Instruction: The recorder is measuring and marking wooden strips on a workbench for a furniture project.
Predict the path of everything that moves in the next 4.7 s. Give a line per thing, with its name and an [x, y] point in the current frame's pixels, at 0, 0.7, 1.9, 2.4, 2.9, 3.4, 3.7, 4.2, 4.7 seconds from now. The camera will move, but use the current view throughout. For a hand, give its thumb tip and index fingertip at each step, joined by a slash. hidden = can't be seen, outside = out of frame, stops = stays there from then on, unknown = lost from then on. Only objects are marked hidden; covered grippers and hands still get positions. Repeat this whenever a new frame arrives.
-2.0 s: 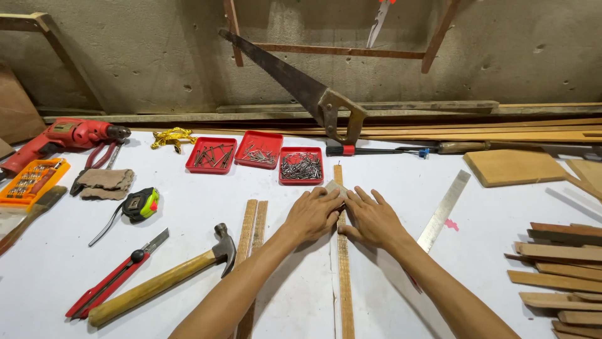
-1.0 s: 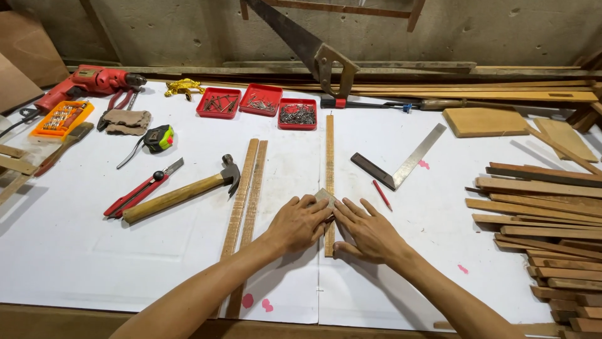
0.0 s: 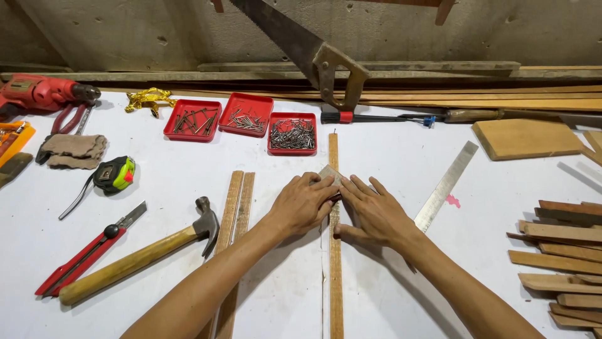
folded sandpaper: [330, 176] [328, 178] [326, 229] [326, 171] [327, 152] [350, 180] [410, 206] [469, 263] [462, 278]
left hand: [330, 203]/[336, 188] [330, 220]/[336, 200] [333, 282]/[335, 254] [331, 198]/[331, 183] [332, 178]/[334, 159] [356, 220]/[358, 195] [420, 265]/[427, 236] [479, 327]/[494, 298] outside/[483, 305]
right hand: [333, 233]/[343, 185] [328, 241]/[341, 193] [335, 309]/[345, 251] [331, 217]/[340, 178] [330, 195]/[340, 156] [359, 234]/[364, 188] [423, 280]/[437, 232] outside/[509, 302] outside/[500, 309]

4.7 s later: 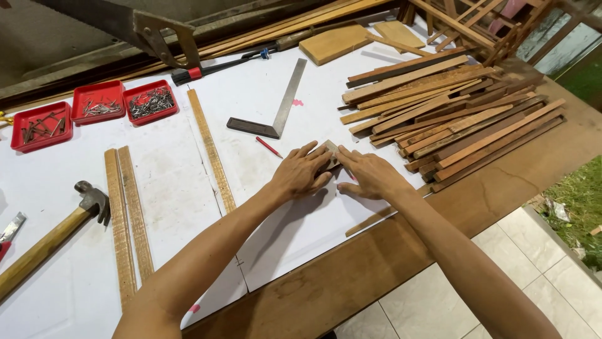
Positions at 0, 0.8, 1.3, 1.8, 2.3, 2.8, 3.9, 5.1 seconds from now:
long wooden strip: [214, 160] [214, 160] [216, 161] [215, 159] [218, 163] [169, 194] [112, 258] [128, 256]
left hand: [330, 175]/[329, 153] [218, 166]/[214, 148] [204, 143]/[197, 140] [212, 148]/[202, 147] [210, 147]/[210, 142] [152, 183]/[158, 171] [95, 259]/[92, 239] [108, 251]/[99, 254]
right hand: [339, 189]/[339, 150] [242, 169]/[232, 135] [221, 164]/[214, 129] [220, 169]/[211, 126] [220, 178]/[212, 133] [172, 214]/[153, 159] [116, 282]/[97, 223] [116, 285]/[106, 231]

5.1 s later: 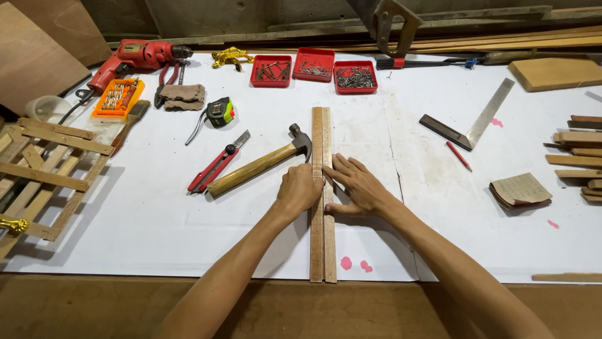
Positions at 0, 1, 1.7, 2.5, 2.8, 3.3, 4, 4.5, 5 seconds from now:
long wooden strip: [328, 192] [337, 204] stops
left hand: [323, 181]/[312, 180] [319, 182]/[318, 162] [463, 194]/[473, 176] outside outside outside outside outside outside
right hand: [325, 210]/[324, 165] [334, 197]/[336, 154] [495, 222]/[509, 185] outside outside outside outside outside outside

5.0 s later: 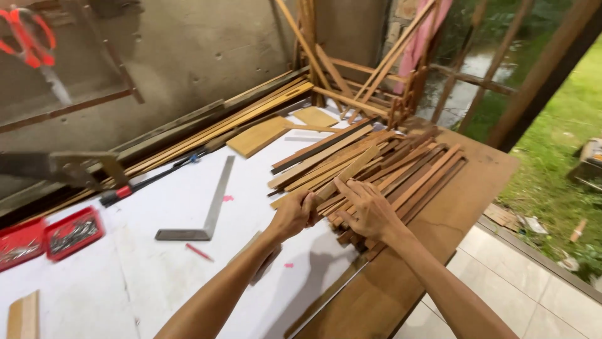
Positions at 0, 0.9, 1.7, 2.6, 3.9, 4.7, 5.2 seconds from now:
short wooden strip: [342, 176] [179, 280] [102, 322] [107, 335] outside outside outside
left hand: [313, 192]/[319, 206] [135, 322]/[148, 328] outside outside outside outside outside
right hand: [339, 213]/[338, 176] [188, 306]/[168, 270] outside/[85, 332] outside outside outside outside

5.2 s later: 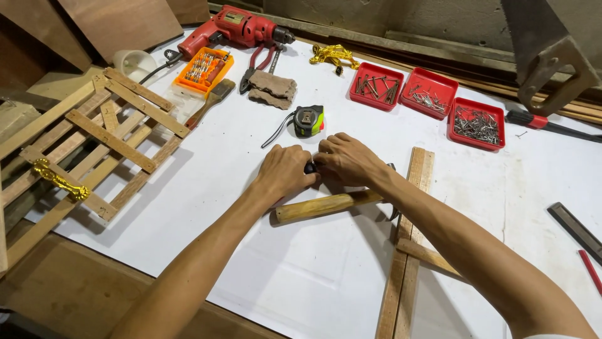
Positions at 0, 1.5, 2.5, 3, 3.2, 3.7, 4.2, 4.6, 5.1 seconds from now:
short wooden strip: [437, 261] [479, 286] [480, 272] [485, 273] [483, 276] [485, 263] [488, 270] [482, 266] [485, 271]
red utility knife: [309, 168] [374, 279] [394, 294] [396, 304] [393, 296] [393, 294] [390, 291] [400, 288] [399, 289]
left hand: [314, 178]/[302, 170] [420, 274]/[407, 270] [425, 275]/[415, 262] [427, 289]/[426, 265] [422, 285]/[423, 268] [427, 288]/[417, 253] [425, 280]/[418, 246] [431, 273]/[422, 242] [428, 271]/[419, 238]
right hand: [323, 168]/[314, 158] [440, 291]/[449, 274] [431, 264]/[434, 258] [433, 268]/[440, 259] [432, 269]/[440, 263] [431, 253]/[438, 247] [434, 261]/[440, 251] [433, 247]/[436, 242] [435, 253]/[436, 248]

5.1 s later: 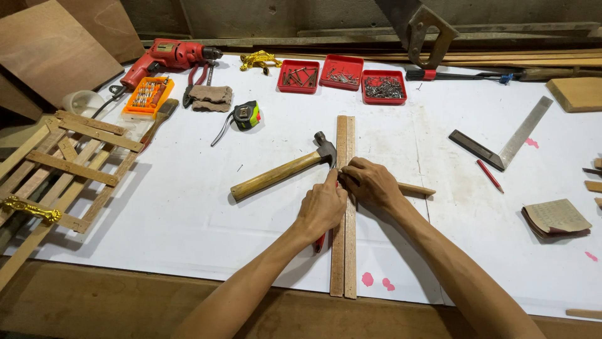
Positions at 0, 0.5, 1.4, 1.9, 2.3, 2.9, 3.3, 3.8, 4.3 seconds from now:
red utility knife: [326, 217] [326, 211] [325, 209] [322, 216] [325, 215] [324, 221] [323, 224] [314, 248] [314, 248]
left hand: [339, 192]/[332, 172] [338, 189]/[332, 174] [337, 186]/[332, 169] [334, 194]/[329, 174] [337, 188]/[339, 185] [337, 202]/[326, 193] [332, 210]/[323, 198] [382, 181]/[372, 142] [405, 177]/[400, 137]
right hand: [343, 178]/[345, 175] [347, 180]/[345, 177] [343, 175]/[346, 174] [344, 179]/[345, 175] [344, 180]/[345, 177] [345, 188]/[343, 179] [347, 188]/[348, 176] [389, 187]/[393, 147] [411, 187]/[419, 144]

